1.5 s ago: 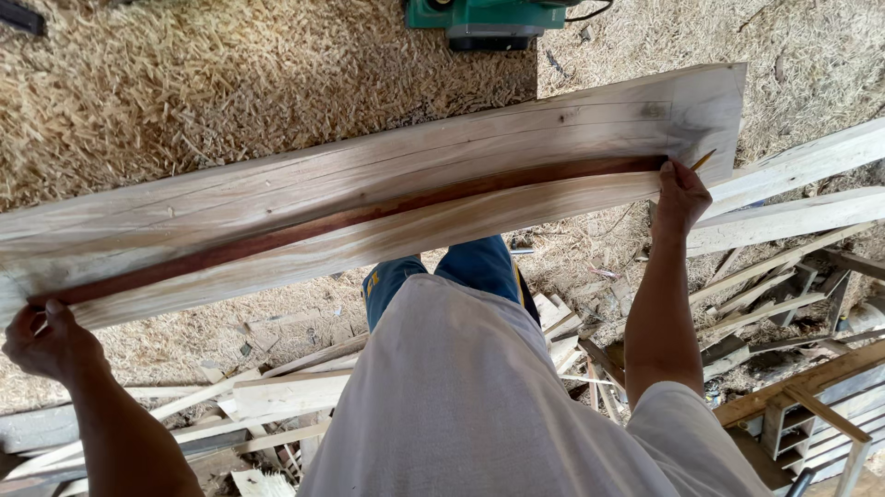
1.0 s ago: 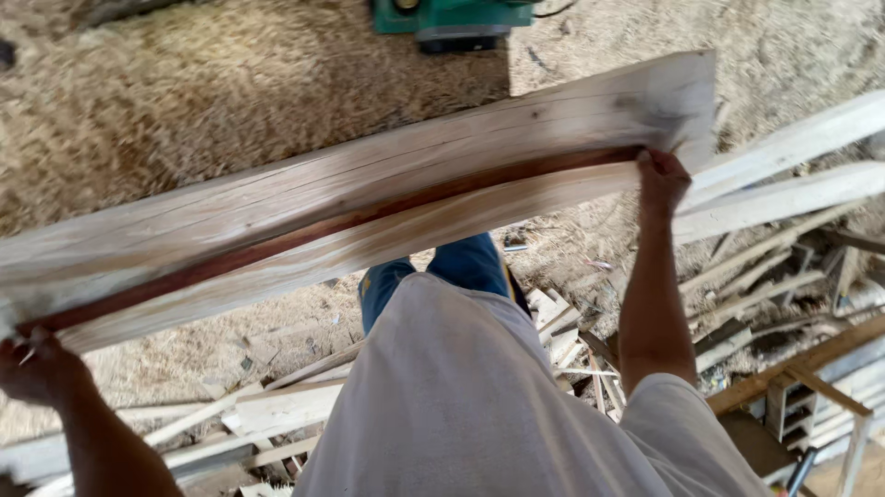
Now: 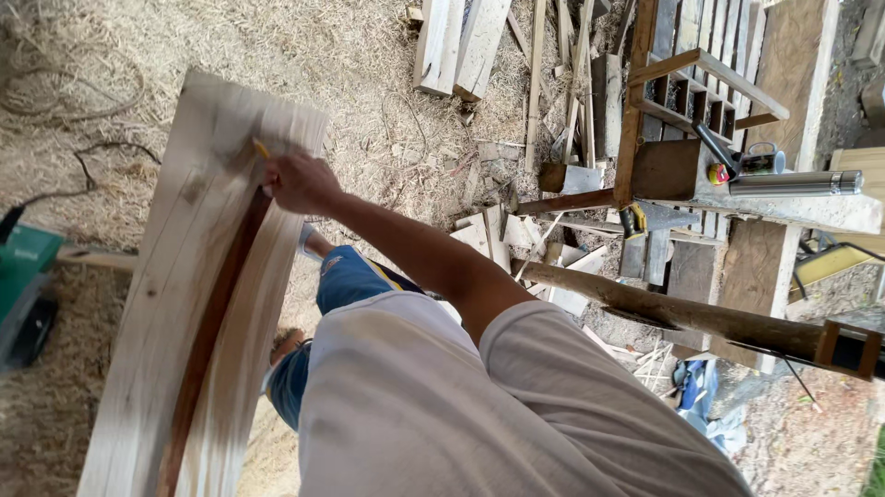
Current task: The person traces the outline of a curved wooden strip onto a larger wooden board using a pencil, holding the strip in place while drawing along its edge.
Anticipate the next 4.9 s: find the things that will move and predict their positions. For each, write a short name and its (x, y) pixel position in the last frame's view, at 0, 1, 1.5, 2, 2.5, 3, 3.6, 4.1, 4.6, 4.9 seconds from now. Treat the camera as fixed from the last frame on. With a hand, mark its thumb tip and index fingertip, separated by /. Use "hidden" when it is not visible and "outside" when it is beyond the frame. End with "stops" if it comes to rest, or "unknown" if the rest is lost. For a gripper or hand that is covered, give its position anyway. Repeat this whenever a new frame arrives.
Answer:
curved reddish-brown wooden strip: (191, 384) (170, 454) (161, 471) (160, 471) (161, 467) (169, 468) (171, 460) (195, 459) (213, 471) (208, 461)
yellow pencil: (263, 149) (223, 229) (239, 296) (188, 377) (207, 338) (242, 281) (230, 281) (201, 298) (197, 454) (186, 408)
right hand: (274, 191)/(272, 190) (244, 278)/(230, 252) (240, 299)/(234, 294) (191, 377)/(189, 371) (212, 347)/(210, 333) (236, 292)/(243, 280) (224, 289)/(228, 278) (200, 308)/(199, 301) (203, 459)/(199, 451) (196, 415)/(186, 406)

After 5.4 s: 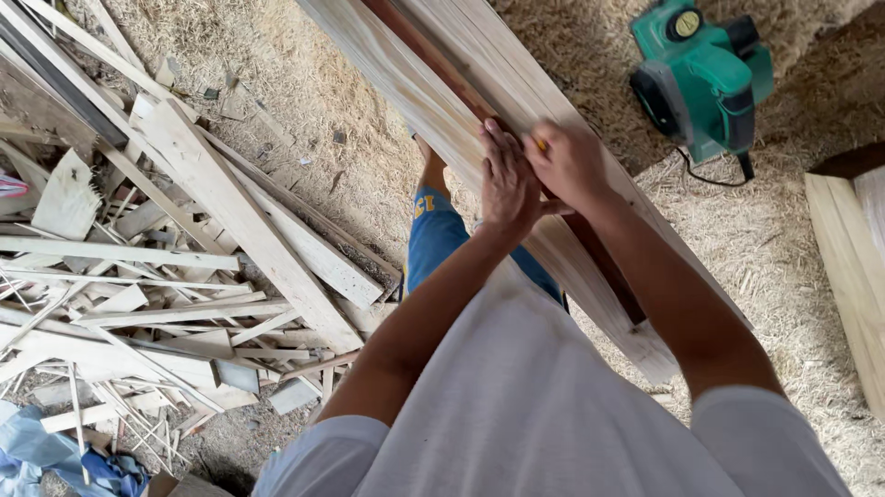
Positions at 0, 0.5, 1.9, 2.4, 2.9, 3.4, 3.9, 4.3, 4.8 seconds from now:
curved reddish-brown wooden strip: (467, 94) (447, 68) outside outside (512, 102) (509, 89) (506, 88) (521, 92) (506, 85)
yellow pencil: (541, 144) (466, 74) outside outside (500, 42) (574, 121) (597, 143) (618, 163) outside
left hand: (568, 213)/(512, 131) (556, 216)/(540, 156) (490, 70)/outside (475, 49)/outside (499, 89)/outside (490, 71)/outside (498, 76)/outside (504, 78)/outside (506, 67)/outside
right hand: (526, 136)/(544, 145) (471, 112)/(454, 83) outside outside (491, 47)/(499, 41) (560, 118)/(571, 122) unknown

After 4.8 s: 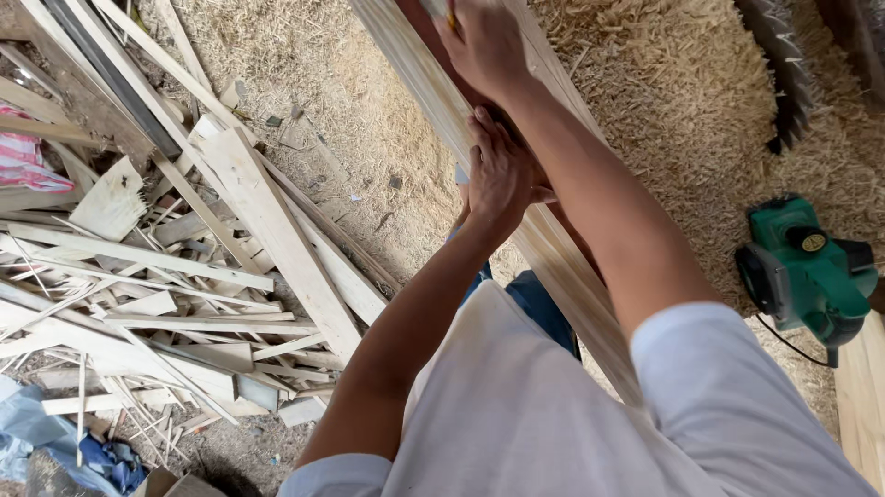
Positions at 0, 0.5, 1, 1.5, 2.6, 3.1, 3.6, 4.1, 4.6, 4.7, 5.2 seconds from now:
curved reddish-brown wooden strip: (556, 210) (562, 216) (562, 243) (552, 241) (588, 334) (585, 326) (608, 327) (604, 329) (598, 318) (599, 313) (590, 320)
yellow pencil: (452, 19) (607, 231) (546, 159) hidden (678, 465) outside outside outside hidden hidden hidden
left hand: (558, 193)/(505, 116) (555, 203)/(500, 121) (545, 208)/(492, 122) (550, 226)/(502, 154) (504, 232)/(516, 214) (500, 163)/(471, 169) (517, 157)/(495, 164) (515, 152)/(496, 168) (501, 136)/(477, 139) (503, 130)/(470, 137) (496, 150)/(465, 162)
right hand: (442, 23)/(453, 22) (589, 223)/(592, 220) (535, 159)/(547, 168) unknown

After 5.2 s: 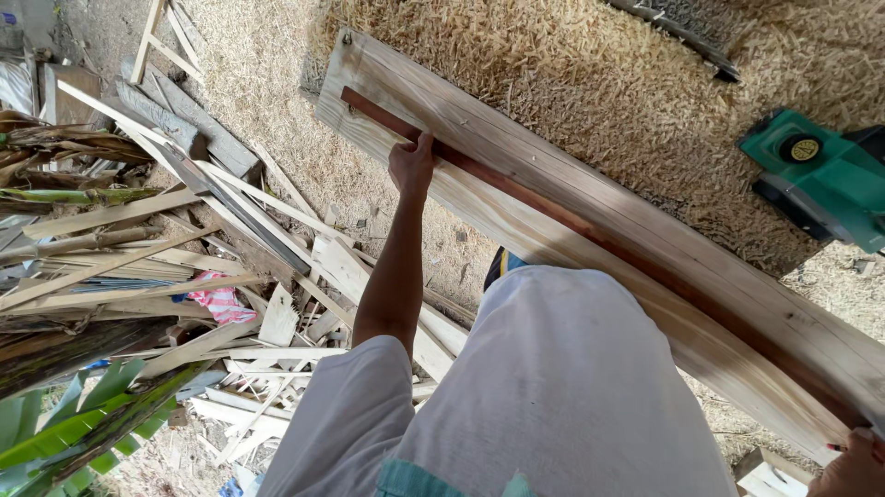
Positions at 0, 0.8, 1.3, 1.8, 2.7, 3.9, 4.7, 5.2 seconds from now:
curved reddish-brown wooden strip: (592, 232) (590, 222) (585, 225) (590, 226) (583, 228) (455, 162) (517, 185) (516, 183)
yellow pencil: hidden hidden (831, 442) (831, 444) hidden (348, 92) (372, 91) (387, 91)
left hand: (428, 130)/(419, 153) (434, 113)/(419, 134) (429, 123)/(421, 146) (434, 120)/(423, 145) (551, 209)/(478, 161) (510, 189)/(453, 157) (512, 182)/(438, 145) (524, 184)/(456, 142)
right hand: (855, 432)/(852, 426) (847, 428)/(851, 417) (855, 422)/(856, 415) (855, 422)/(871, 417) (866, 429)/(882, 433) (346, 94)/(343, 90) (504, 168)/(514, 167) (385, 97)/(386, 95)

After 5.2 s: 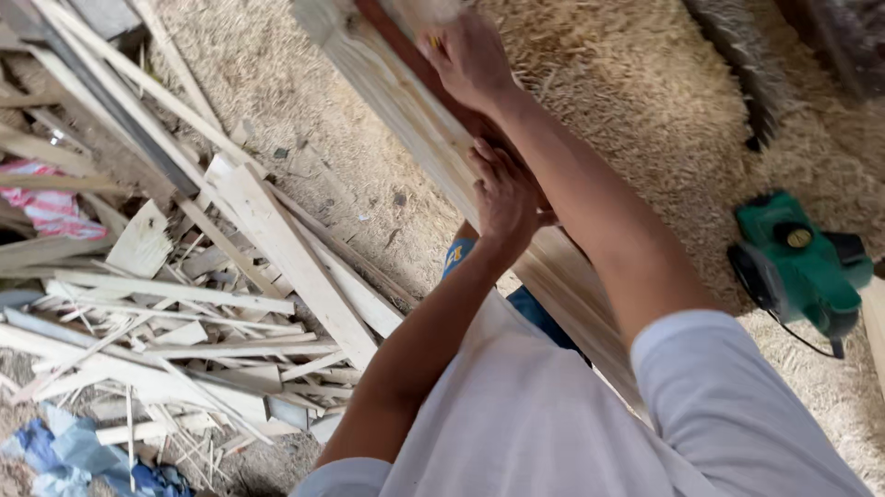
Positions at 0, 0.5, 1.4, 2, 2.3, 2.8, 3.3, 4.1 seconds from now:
curved reddish-brown wooden strip: (556, 221) (575, 224) (644, 309) (652, 312) (651, 310) (664, 318) (625, 273) (572, 264)
yellow pencil: (434, 41) (716, 400) (723, 393) outside outside (737, 480) (732, 491) hidden
left hand: (561, 223)/(500, 145) (568, 221)/(515, 138) (661, 451)/(684, 400) (656, 438)/(684, 395) (653, 438)/(684, 395) (654, 443)/(689, 402) (650, 356)/(678, 334) (552, 244)/(562, 234)
right hand: (428, 49)/(429, 46) (702, 394)/(700, 385) (715, 390)/(716, 384) (726, 491)/(728, 491) (721, 448)/(722, 458) (730, 473)/(733, 470) (729, 484)/(736, 480) (682, 473)/(677, 480)

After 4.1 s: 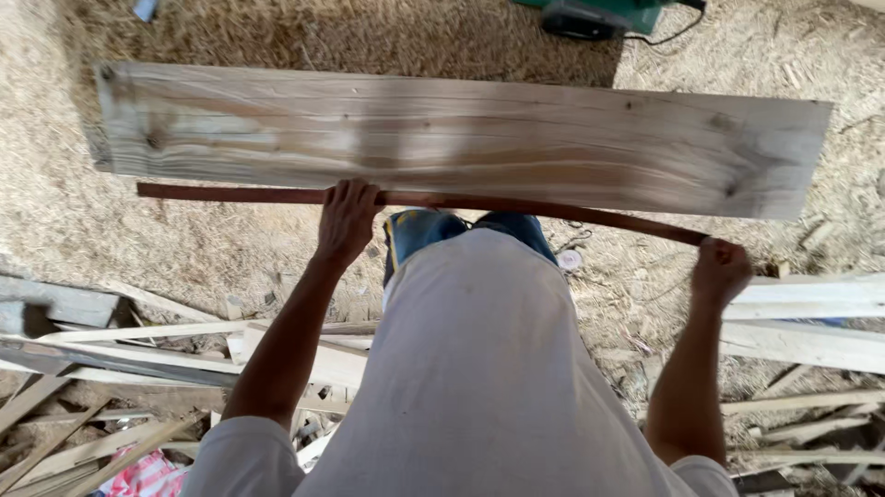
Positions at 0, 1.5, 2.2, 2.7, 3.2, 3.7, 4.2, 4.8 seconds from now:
curved reddish-brown wooden strip: (429, 200) (458, 176) (463, 183) (461, 184) (456, 187) (464, 194) (597, 190) (607, 196)
yellow pencil: hidden (731, 192) hidden hidden hidden (753, 226) (754, 231) (642, 223)
left hand: (381, 206)/(377, 196) (365, 194)/(356, 171) (275, 178)/(277, 194) (279, 178)/(271, 198) (365, 182)/(345, 187) (543, 191)/(590, 197) (546, 191)/(586, 192) (545, 190)/(579, 195)
right hand: (712, 240)/(714, 248) (699, 198)/(702, 197) (721, 219)/(717, 219) (726, 229)/(722, 224) (731, 225)/(734, 224) (720, 227)/(723, 230) (720, 228)/(733, 220) (640, 220)/(637, 220)

